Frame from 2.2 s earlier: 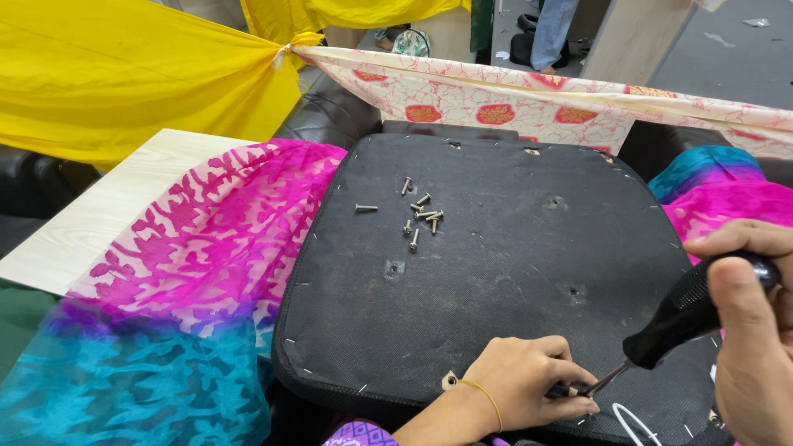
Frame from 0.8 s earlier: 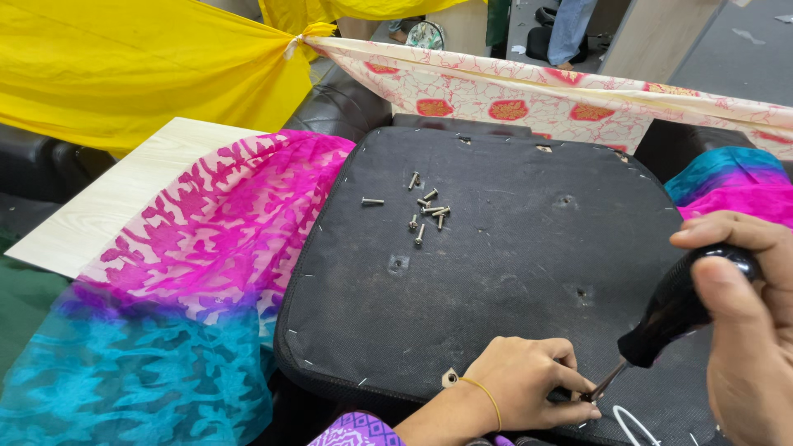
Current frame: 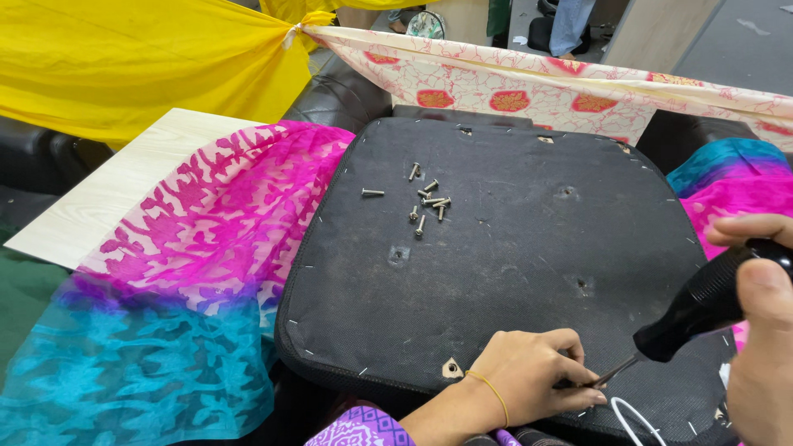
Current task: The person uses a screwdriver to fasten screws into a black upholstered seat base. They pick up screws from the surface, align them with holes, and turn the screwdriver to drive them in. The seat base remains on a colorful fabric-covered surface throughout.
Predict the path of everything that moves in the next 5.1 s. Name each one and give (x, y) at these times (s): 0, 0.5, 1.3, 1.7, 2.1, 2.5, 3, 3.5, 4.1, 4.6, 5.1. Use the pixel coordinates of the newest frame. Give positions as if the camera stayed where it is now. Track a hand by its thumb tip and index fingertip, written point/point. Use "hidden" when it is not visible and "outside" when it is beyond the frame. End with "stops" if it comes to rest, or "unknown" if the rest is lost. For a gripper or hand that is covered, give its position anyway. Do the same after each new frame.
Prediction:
black-handled screwdriver: (685, 316) (674, 313) (678, 310) (661, 311) (672, 313) (673, 320) (673, 311) (662, 317) (671, 318) (679, 326) (672, 324)
right hand: (740, 273)/(717, 248) (681, 262)/(736, 229) (727, 263)/(743, 239) (714, 281)/(715, 241) (727, 261)/(730, 235) (737, 279)/(730, 263) (779, 279)/(735, 248) (719, 269)/(718, 252) (749, 268)/(719, 257) (708, 276)/(740, 264) (707, 296)/(726, 250)

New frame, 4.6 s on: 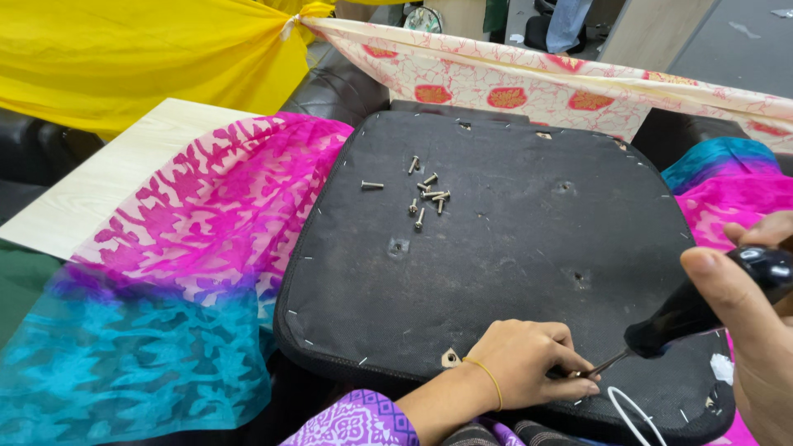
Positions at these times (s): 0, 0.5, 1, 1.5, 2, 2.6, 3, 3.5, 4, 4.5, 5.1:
black-handled screwdriver: (679, 316) (673, 312) (675, 312) (670, 319) (677, 327) (664, 320) (666, 317) (670, 311) (668, 315) (649, 307) (655, 304)
right hand: (708, 267)/(739, 255) (708, 285)/(727, 241) (767, 280)/(741, 241) (727, 282)/(726, 265) (707, 281)/(721, 261) (681, 281)/(726, 258) (727, 268)/(688, 244) (702, 263)/(709, 243) (680, 289)/(709, 250) (697, 283)/(663, 234) (690, 263)/(676, 232)

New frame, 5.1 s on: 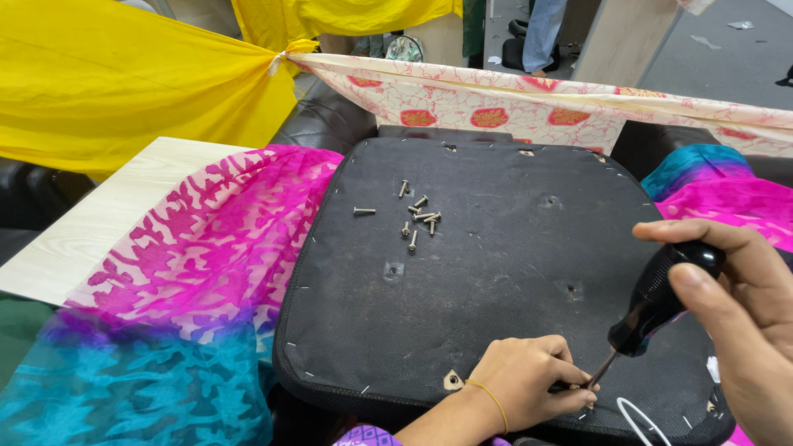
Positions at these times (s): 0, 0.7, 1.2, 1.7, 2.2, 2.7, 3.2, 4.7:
black-handled screwdriver: (649, 307) (665, 313) (657, 319) (660, 307) (679, 309) (664, 312) (644, 309) (655, 299)
right hand: (678, 265)/(662, 235) (695, 275)/(700, 247) (688, 291)/(693, 252) (704, 263)/(685, 238) (734, 253)/(701, 241) (658, 276)/(674, 239) (709, 277)/(668, 240) (691, 253)/(668, 234)

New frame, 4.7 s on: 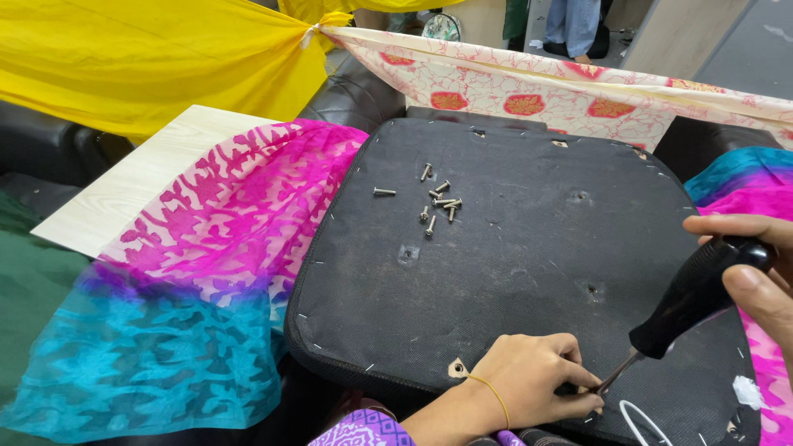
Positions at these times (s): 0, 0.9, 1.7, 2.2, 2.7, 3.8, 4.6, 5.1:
black-handled screwdriver: (678, 310) (694, 327) (683, 327) (692, 317) (701, 330) (695, 335) (688, 333) (679, 325)
right hand: (724, 264)/(700, 242) (726, 284)/(727, 262) (683, 288)/(725, 263) (766, 287)/(756, 233) (712, 289)/(747, 266) (706, 300)/(758, 269) (704, 306)/(741, 280) (718, 295)/(740, 266)

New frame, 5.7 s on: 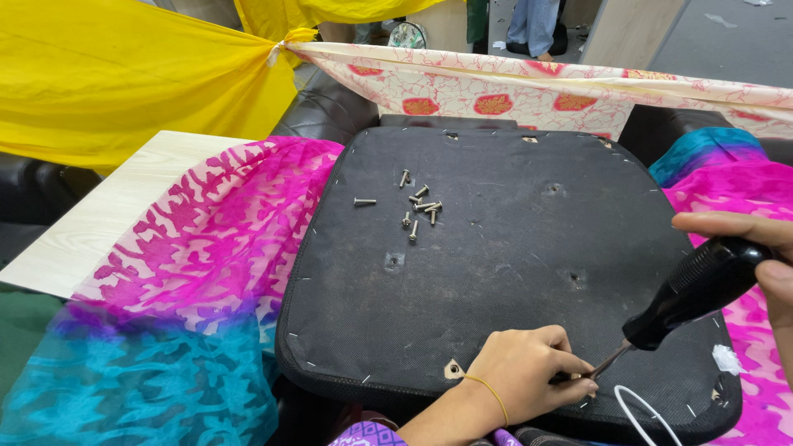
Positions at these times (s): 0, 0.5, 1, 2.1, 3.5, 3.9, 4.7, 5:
black-handled screwdriver: (675, 304) (649, 293) (651, 298) (666, 313) (676, 304) stops
left hand: (595, 391)/(587, 377) (597, 393)/(589, 377) (596, 392)/(591, 380) (595, 393)/(592, 380) (709, 348)/(680, 218) (678, 321)/(670, 231) (697, 346)/(660, 247) (683, 331)/(660, 249)
right hand: (732, 255)/(683, 234) (718, 251)/(669, 221) (663, 260)/(669, 228) (673, 268)/(701, 238) (696, 277)/(712, 238) (727, 292)/(720, 251) (695, 298)/(726, 253) (744, 282)/(712, 258)

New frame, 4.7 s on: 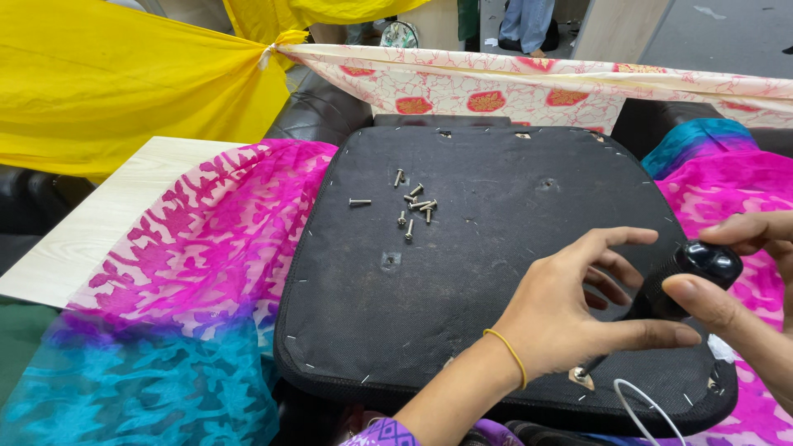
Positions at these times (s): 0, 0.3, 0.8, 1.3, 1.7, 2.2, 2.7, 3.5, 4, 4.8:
black-handled screwdriver: (655, 300) (660, 301) (661, 302) (657, 300) (663, 302) (662, 306) (677, 314) (684, 308) (659, 307) (678, 317)
left hand: (682, 337)/(646, 241) (667, 323)/(646, 242) (676, 331)/(653, 271) (670, 330)/(644, 273) (687, 347)/(650, 283) (667, 349)/(664, 330) (696, 358)/(694, 336) (668, 350)/(656, 324) (669, 353)/(654, 343) (692, 354)/(649, 308)
right hand: (682, 289)/(711, 245) (728, 273)/(697, 250) (720, 266)/(677, 239) (688, 260)/(686, 234) (694, 269)/(702, 234) (751, 269)/(706, 243) (722, 288)/(719, 249) (734, 278)/(692, 240) (663, 292)/(675, 236) (703, 293)/(712, 255)

